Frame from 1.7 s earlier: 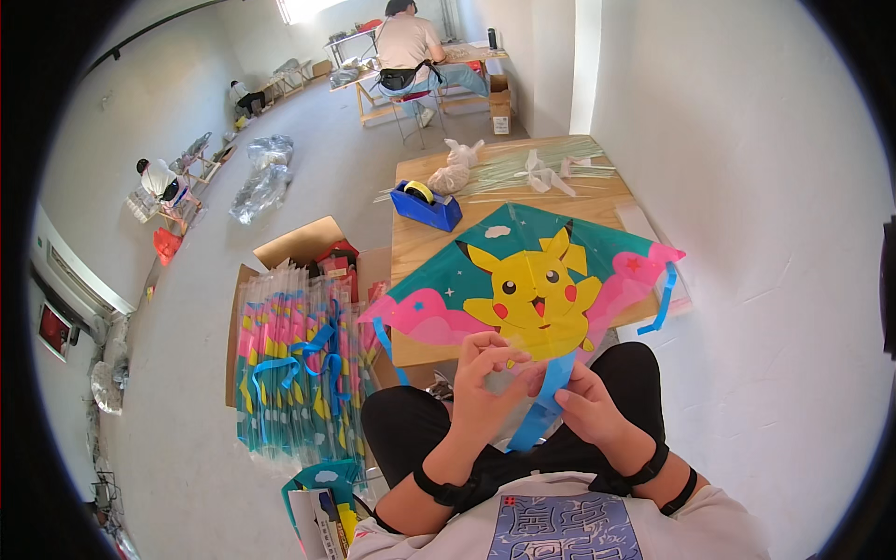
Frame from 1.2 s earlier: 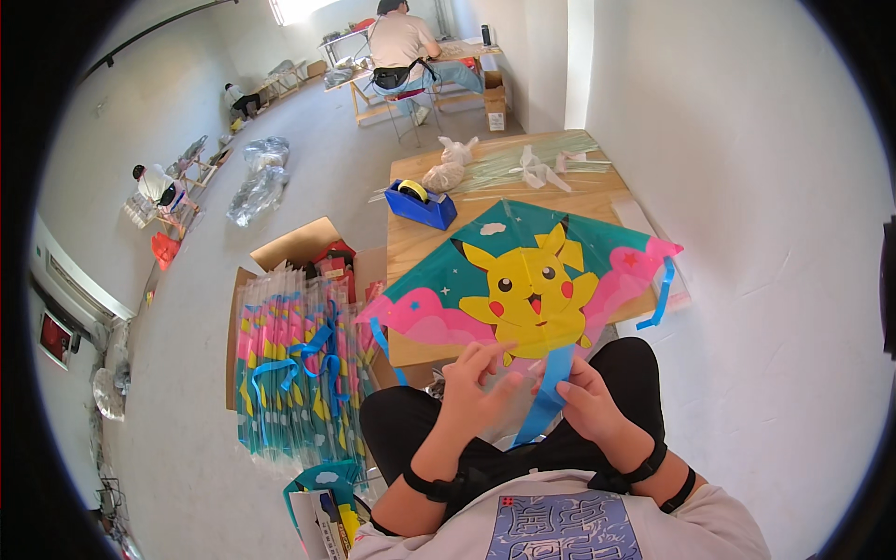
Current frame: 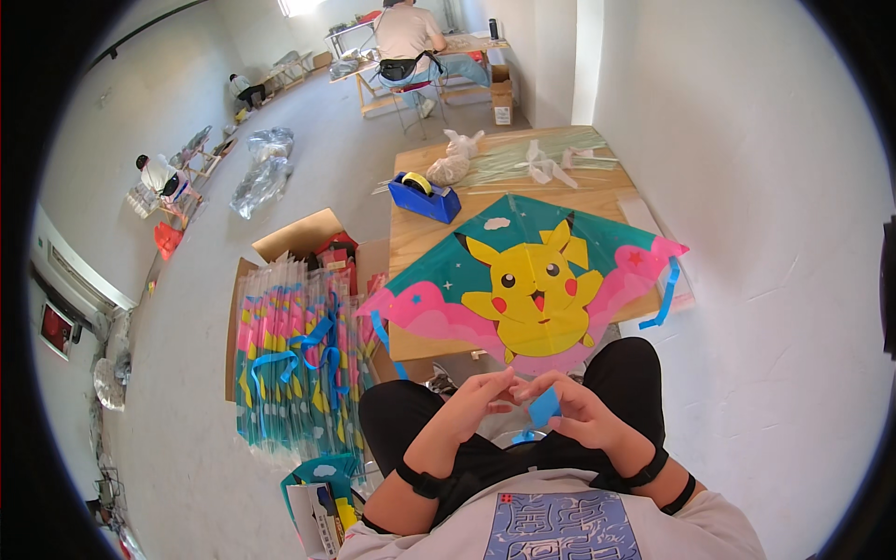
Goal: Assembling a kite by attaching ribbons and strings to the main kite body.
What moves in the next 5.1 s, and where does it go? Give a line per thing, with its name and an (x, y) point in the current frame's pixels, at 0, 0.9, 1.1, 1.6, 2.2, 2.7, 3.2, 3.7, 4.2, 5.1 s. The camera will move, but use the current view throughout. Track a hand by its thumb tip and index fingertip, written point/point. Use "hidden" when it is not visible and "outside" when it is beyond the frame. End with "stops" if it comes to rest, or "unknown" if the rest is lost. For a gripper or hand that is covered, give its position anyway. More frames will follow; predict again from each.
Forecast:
blue ribbon: (543, 409) (542, 386) (540, 388) (541, 387) (536, 387) (531, 389) (528, 399) (535, 402) stops
left hand: (510, 372)/(524, 384) (491, 367)/(511, 375) (484, 356)/(521, 377) (471, 337)/(523, 366) (475, 331)/(520, 354) (477, 331)/(515, 348) (506, 359)/(511, 361) (527, 384)/(525, 379) (533, 413)/(538, 409) (490, 344)/(529, 380)
right hand: (550, 423)/(544, 416) (550, 385)/(541, 376) (540, 388)/(539, 382) (541, 381)/(539, 381) (540, 384)/(539, 383) (537, 390)/(536, 389) (534, 390)/(531, 388) (539, 382)/(541, 387) (553, 367)/(551, 373) (543, 374)/(541, 379)

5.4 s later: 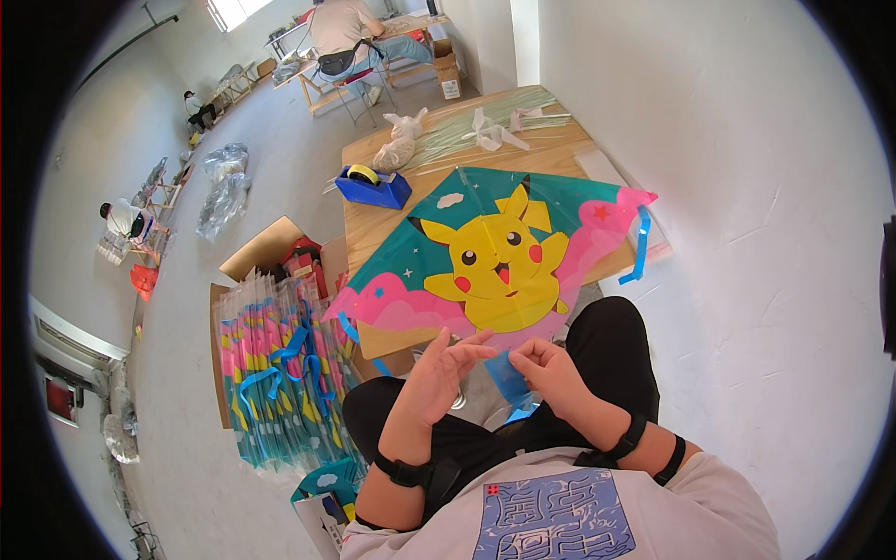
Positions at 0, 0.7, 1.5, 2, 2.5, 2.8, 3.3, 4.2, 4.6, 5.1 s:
Pikachu kite: (501, 266) (501, 266) (501, 266) (503, 263) (502, 253) (496, 243) (503, 253) stops
blue ribbon: (508, 379) (508, 382) (501, 389) (506, 368) (506, 353) (508, 346) (512, 373) (524, 373) stops
left hand: (444, 329)/(493, 356) (441, 329)/(488, 351) (483, 356)/(477, 346) (481, 338)/(474, 320) (480, 319)/(471, 300) (479, 298)/(473, 288) (497, 324)/(495, 319) (509, 326)/(504, 322) stops
right hand: (513, 356)/(512, 361) (503, 370)/(505, 354) (500, 383)/(503, 386) (509, 366)/(510, 369) (507, 347)/(507, 348) (507, 337)/(507, 338) (517, 378)/(520, 379) (530, 374)/(533, 377) stops

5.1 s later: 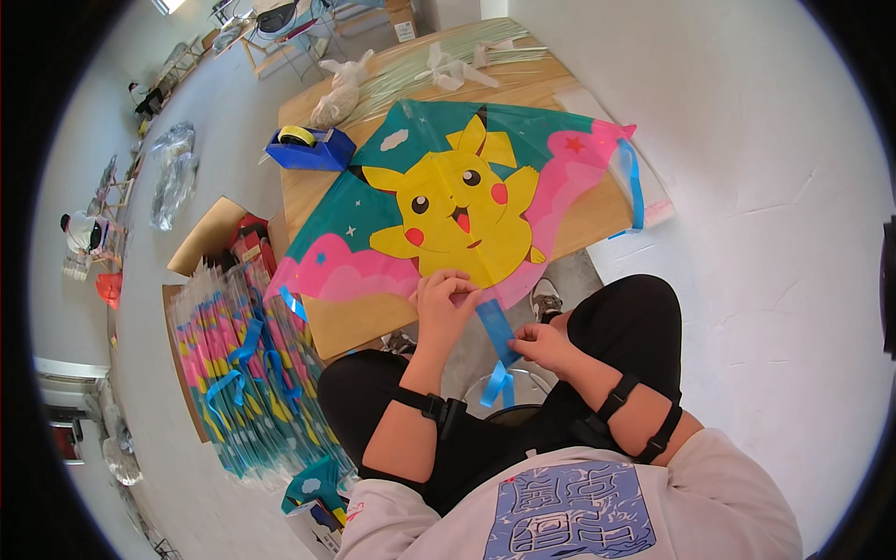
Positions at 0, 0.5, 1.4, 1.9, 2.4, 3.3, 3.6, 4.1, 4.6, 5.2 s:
left hand: (478, 297)/(473, 293) (479, 296)/(473, 293) (482, 299)/(472, 294) (476, 292)/(461, 283) (456, 274)/(452, 282) (469, 302)/(473, 306) (470, 298)/(474, 302) (475, 301)/(477, 307) (475, 302)/(477, 305) (486, 305)/(484, 302)
right hand: (510, 347)/(512, 348) (509, 346)/(512, 348) (508, 347)/(511, 349) (507, 347)/(511, 350) (498, 331)/(505, 303) (496, 299)/(491, 299) stops

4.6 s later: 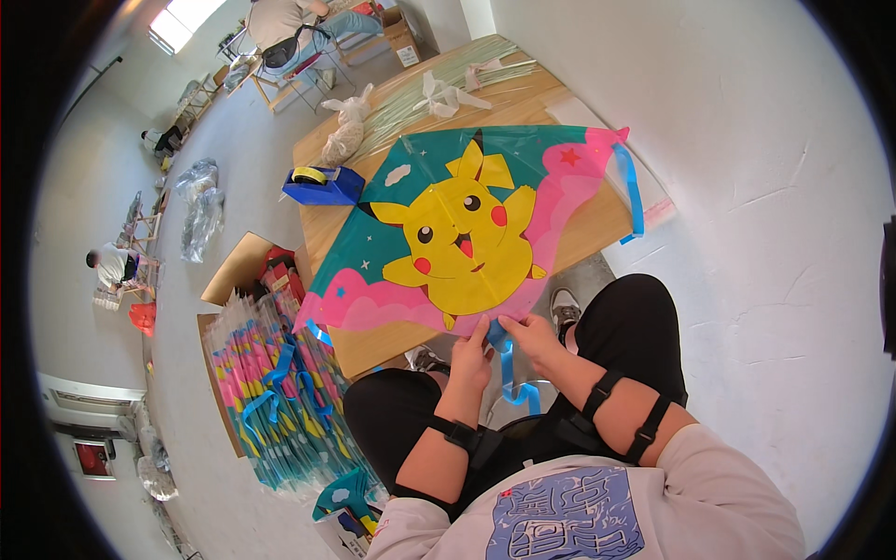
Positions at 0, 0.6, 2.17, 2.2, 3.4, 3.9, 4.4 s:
blue ribbon: (505, 364) (504, 363) (505, 364) (505, 363) (553, 391) (518, 367) (521, 361)
left hand: (483, 318)/(486, 320) (492, 320)/(492, 317) (486, 330)/(489, 329) (485, 329)/(489, 328) (480, 314)/(471, 279) (465, 306)/(461, 278) (322, 304)/(296, 293)
right hand: (502, 317)/(498, 318) (505, 313)/(502, 315) (503, 332)/(502, 339) (503, 330)/(503, 339) (562, 360)/(564, 362) (519, 353)/(525, 359) (522, 349)/(526, 354)

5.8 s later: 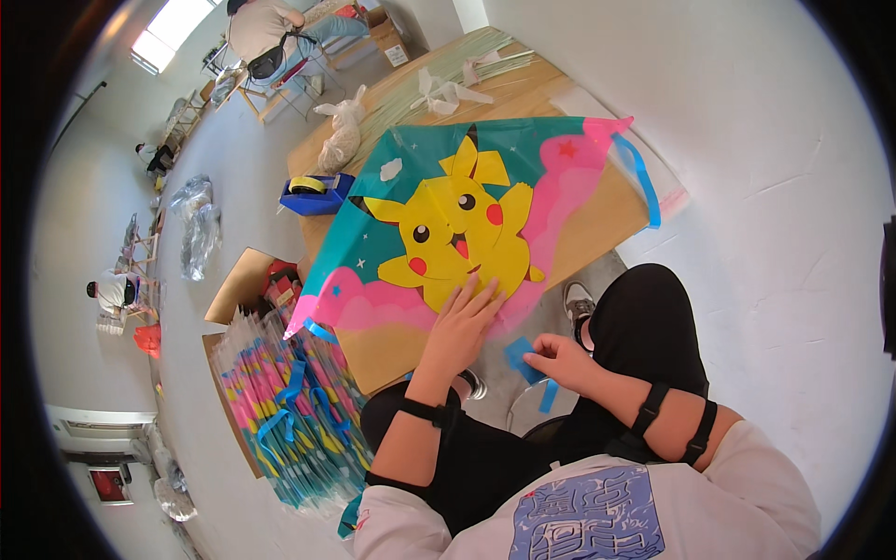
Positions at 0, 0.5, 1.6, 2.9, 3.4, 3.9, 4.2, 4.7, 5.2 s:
blue ribbon: (529, 365) (523, 363) (516, 360) (516, 359) (509, 359) stops
left hand: (486, 319)/(502, 293) (478, 319)/(476, 304) (489, 316)/(478, 311) (487, 314)/(474, 305) (494, 313)/(474, 297) (489, 306)/(475, 297) (480, 310)/(472, 298) (374, 394)/(371, 380) (362, 443)/(363, 438)
right hand: (526, 360)/(531, 362) (525, 358)/(529, 360) (515, 353)/(522, 360) (516, 353)/(521, 357) (526, 350)/(529, 329) (529, 344)/(526, 330) (543, 336)/(536, 329) (545, 320)/(541, 323) (611, 263)/(603, 271)

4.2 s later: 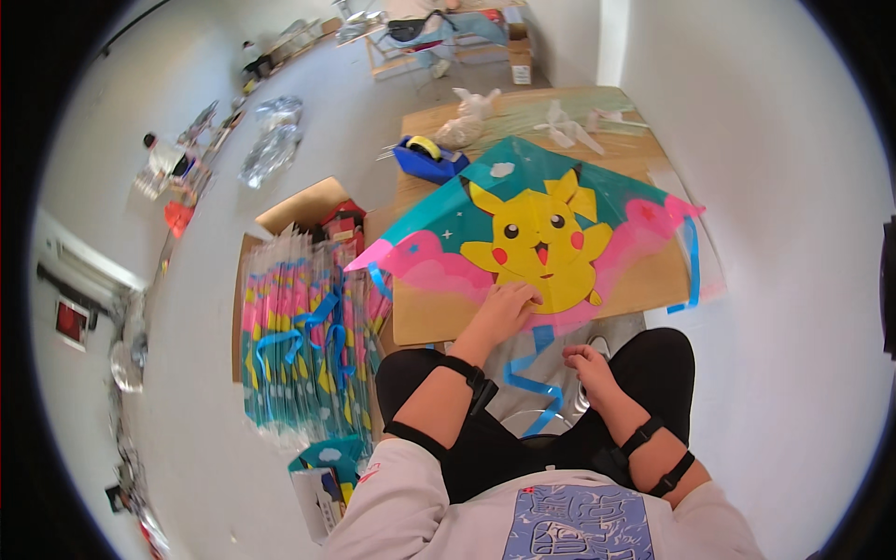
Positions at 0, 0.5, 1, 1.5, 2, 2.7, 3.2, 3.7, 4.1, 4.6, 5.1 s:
blue ribbon: (336, 347) (336, 347) (336, 347) (336, 347) (335, 340) (324, 343) (309, 389) (438, 421) (446, 419) (463, 392) (325, 344)
blue ribbon: hidden hidden hidden hidden hidden (328, 343) (328, 381) (469, 411) (475, 410) (494, 395) (567, 408)
left hand: (534, 312)/(532, 299) (411, 344)/(413, 332) (356, 394)/(357, 390) (358, 368)/(356, 369) (350, 356)/(338, 365) (326, 363)/(331, 366) (313, 391)/(304, 390) (423, 414)/(402, 408) (410, 387)/(420, 361) (453, 381)/(457, 371) (259, 328)/(260, 330)
right hand: (570, 358)/(565, 351) (579, 345)/(573, 347) (653, 313)/(644, 318) (677, 327)/(667, 334) (681, 322)/(673, 327) (683, 316)/(674, 318) (622, 314)/(615, 314) (485, 416)/(487, 410) (502, 419)/(506, 408) (507, 397)/(511, 389) (615, 374)/(609, 370)

